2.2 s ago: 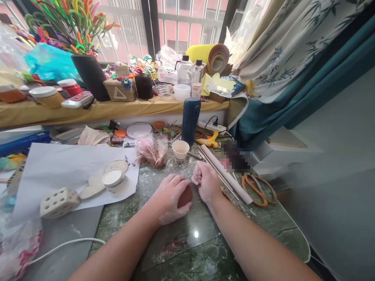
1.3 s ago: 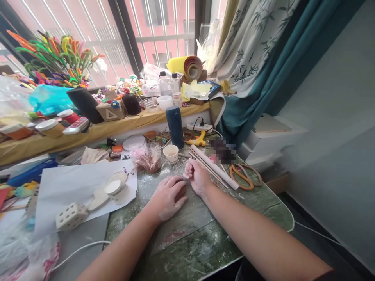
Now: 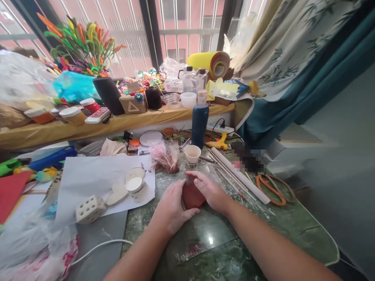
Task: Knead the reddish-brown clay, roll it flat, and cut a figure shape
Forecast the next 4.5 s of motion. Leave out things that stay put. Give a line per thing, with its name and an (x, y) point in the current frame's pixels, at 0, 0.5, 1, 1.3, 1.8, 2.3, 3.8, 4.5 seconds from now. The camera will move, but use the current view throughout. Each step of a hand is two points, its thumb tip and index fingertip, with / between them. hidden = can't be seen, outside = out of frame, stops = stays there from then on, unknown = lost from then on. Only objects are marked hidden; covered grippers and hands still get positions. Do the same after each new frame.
reddish-brown clay lump: (193, 195) (186, 197) (188, 200) (189, 205) (207, 230) (216, 226) (170, 194) (169, 193)
left hand: (197, 212)/(188, 181) (190, 207)/(188, 184) (189, 209)/(181, 179) (185, 193)/(180, 175) (185, 189)/(181, 176) (184, 191)/(183, 182) (160, 179)/(173, 177) (159, 179)/(172, 176)
right hand: (195, 180)/(188, 173) (188, 190)/(183, 181) (184, 215)/(183, 184) (184, 211)/(181, 195) (208, 254)/(194, 226) (211, 245)/(208, 218) (186, 163)/(191, 152) (187, 165)/(189, 161)

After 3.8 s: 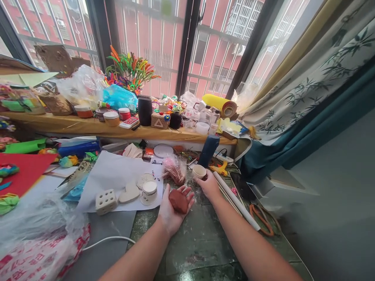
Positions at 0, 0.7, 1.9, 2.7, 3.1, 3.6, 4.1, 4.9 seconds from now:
reddish-brown clay lump: (179, 201) (178, 201) (173, 199) (172, 198) (171, 197) (169, 198) (170, 198) (183, 203)
left hand: (172, 186)/(183, 187) (172, 186)/(183, 186) (162, 186)/(176, 185) (162, 186)/(178, 183) (163, 186)/(179, 183) (162, 186)/(181, 183) (164, 186)/(182, 182) (174, 188)/(189, 184)
right hand: (195, 178)/(199, 170) (195, 180)/(197, 177) (192, 233)/(191, 207) (192, 244)/(190, 211) (205, 244)/(204, 214) (188, 237)/(185, 206) (189, 247)/(186, 209) (182, 218)/(186, 192)

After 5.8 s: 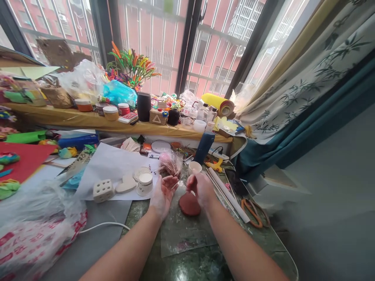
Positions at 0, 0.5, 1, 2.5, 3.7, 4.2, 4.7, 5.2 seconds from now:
reddish-brown clay lump: (190, 205) (190, 205) (190, 205) (192, 204) (189, 193) (184, 188) (184, 189) (180, 183)
left hand: (162, 173)/(172, 176) (166, 171)/(170, 180) (163, 170)/(169, 178) (203, 219)/(203, 192) (198, 201)/(195, 185) (191, 193)/(187, 179) (189, 196)/(189, 182) (186, 184)/(186, 184)
right hand: (193, 170)/(191, 184) (186, 173)/(186, 191) (172, 194)/(176, 218) (220, 179)/(216, 187) (213, 180)/(210, 187) stops

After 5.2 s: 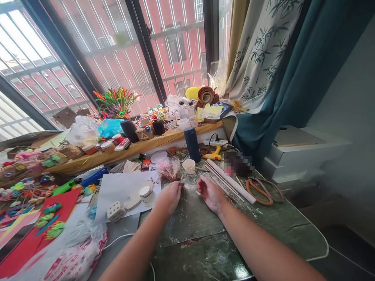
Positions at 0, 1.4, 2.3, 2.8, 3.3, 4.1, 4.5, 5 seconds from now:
reddish-brown clay lump: (177, 187) hidden hidden (191, 202) stops
left hand: (180, 187)/(182, 187) (206, 200)/(201, 183) (212, 210)/(205, 186) (175, 183)/(182, 177) (172, 182)/(183, 179) (172, 184)/(178, 181) (201, 222)/(196, 187) (198, 220)/(193, 189)
right hand: (200, 176)/(200, 183) (204, 177)/(203, 175) (209, 174)/(203, 176) (207, 175)/(200, 172) (200, 180)/(191, 176) (203, 181)/(197, 178) (207, 176)/(200, 178) (199, 183)/(196, 179)

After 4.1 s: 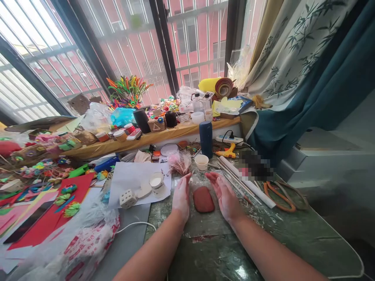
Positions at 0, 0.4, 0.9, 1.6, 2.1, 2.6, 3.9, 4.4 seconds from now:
reddish-brown clay lump: (203, 199) (204, 201) (202, 199) (201, 199) (201, 198) (202, 199) (199, 192) (193, 181)
left hand: (184, 178)/(189, 175) (213, 220)/(208, 184) (209, 217)/(205, 185) (202, 216)/(202, 185) (205, 214)/(205, 187) (206, 213)/(204, 189) (203, 197)/(197, 179) (196, 186)/(188, 172)
right hand: (217, 178)/(210, 174) (221, 173)/(213, 174) (213, 180)/(209, 175) (207, 215)/(202, 183) (209, 212)/(204, 185) (213, 179)/(208, 176) (218, 177)/(213, 177) (219, 177)/(214, 177)

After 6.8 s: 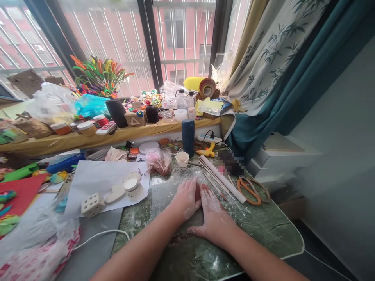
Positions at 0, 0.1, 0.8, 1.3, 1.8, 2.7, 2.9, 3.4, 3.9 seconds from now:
reddish-brown clay lump: (196, 193) (195, 190) (175, 180) (173, 192) (177, 214) (177, 224) (178, 226) (174, 210) (174, 197)
left hand: (200, 201)/(198, 179) (198, 197)/(195, 176) (180, 183)/(175, 173) (178, 196)/(174, 183) (181, 221)/(180, 200) (183, 243)/(185, 208) (185, 245)/(186, 210) (181, 223)/(181, 197) (181, 201)/(176, 184)
right hand: (191, 232)/(203, 189) (191, 232)/(202, 190) (189, 232)/(198, 191) (188, 234)/(198, 191) stops

